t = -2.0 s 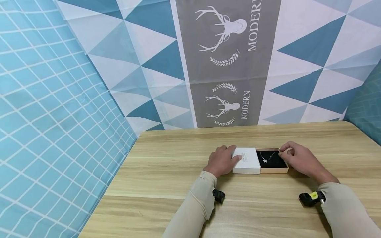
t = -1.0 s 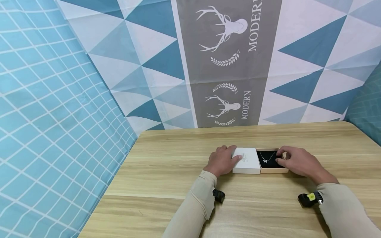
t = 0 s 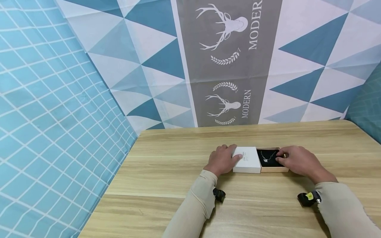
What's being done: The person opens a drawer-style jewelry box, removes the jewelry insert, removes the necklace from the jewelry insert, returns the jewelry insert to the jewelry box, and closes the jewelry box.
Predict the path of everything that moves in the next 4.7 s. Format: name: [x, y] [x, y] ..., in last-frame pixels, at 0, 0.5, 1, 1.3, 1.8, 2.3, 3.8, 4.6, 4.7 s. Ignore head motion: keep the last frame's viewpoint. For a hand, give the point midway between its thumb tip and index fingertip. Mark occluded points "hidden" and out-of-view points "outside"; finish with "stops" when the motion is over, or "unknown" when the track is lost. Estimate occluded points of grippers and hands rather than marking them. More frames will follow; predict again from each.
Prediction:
black jewelry insert pad: [271, 158] [270, 158] [270, 157] [270, 157] [270, 156] [269, 153] [270, 146] [266, 144] [266, 145]
silver pendant necklace: [267, 159] [267, 159] [267, 158] [267, 158] [266, 157] [265, 153] [272, 146] [269, 144] [268, 145]
right hand: [276, 161] [276, 160] [277, 162] [277, 162] [278, 160] [277, 154] [278, 147] [276, 145] [276, 145]

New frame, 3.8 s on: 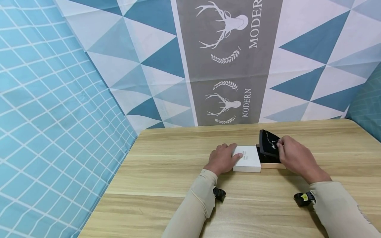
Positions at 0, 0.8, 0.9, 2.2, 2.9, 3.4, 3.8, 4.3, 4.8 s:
black jewelry insert pad: [271, 145] [267, 143] [266, 144] [261, 144] [259, 142] [257, 142] [256, 142] [253, 143] [252, 144]
silver pendant necklace: [273, 145] [269, 143] [268, 144] [263, 145] [258, 147] [257, 147] [256, 147] [254, 149] [252, 150]
right hand: [279, 146] [277, 144] [276, 144] [270, 144] [269, 142] [267, 142] [266, 142] [263, 144] [261, 145]

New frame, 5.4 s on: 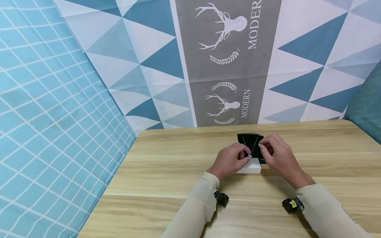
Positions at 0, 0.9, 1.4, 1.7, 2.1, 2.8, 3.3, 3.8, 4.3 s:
black jewelry insert pad: [251, 145] [251, 148] [252, 150] [252, 151] [251, 152] [250, 152] stops
silver pendant necklace: [251, 153] [250, 151] [249, 147] [249, 144] [247, 142] [246, 142] stops
left hand: [248, 157] [246, 155] [244, 149] [241, 146] [236, 141] [235, 141] stops

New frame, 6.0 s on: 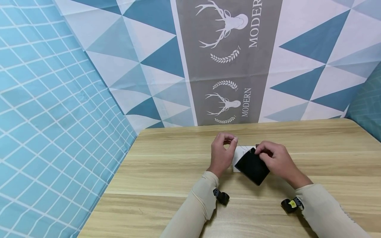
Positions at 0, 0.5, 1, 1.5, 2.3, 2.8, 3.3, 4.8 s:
silver pendant necklace: [243, 147] [242, 148] [242, 149] [241, 149] [243, 148] [241, 149] [233, 151] [214, 157]
left hand: [233, 140] [233, 140] [234, 139] [234, 139] [235, 137] [232, 134] [225, 132] [212, 134]

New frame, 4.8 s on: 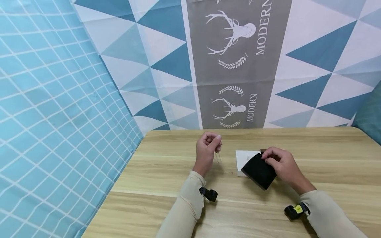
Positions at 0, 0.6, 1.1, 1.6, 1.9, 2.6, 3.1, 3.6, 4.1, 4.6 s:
silver pendant necklace: [219, 160] [215, 160] [219, 165] stops
left hand: [217, 138] [211, 138] [215, 142] [218, 143] [218, 145] [219, 147] [218, 150] [216, 152] [216, 153] [214, 156]

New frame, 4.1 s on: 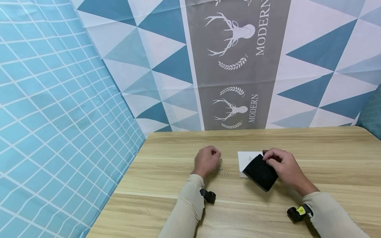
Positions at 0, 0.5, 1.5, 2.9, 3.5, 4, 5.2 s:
black jewelry insert pad: [261, 173] [261, 173] [261, 172] [261, 162] [263, 159] [265, 157] [273, 154]
right hand: [264, 161] [264, 161] [263, 160] [268, 154] [272, 151] [275, 150] [286, 146]

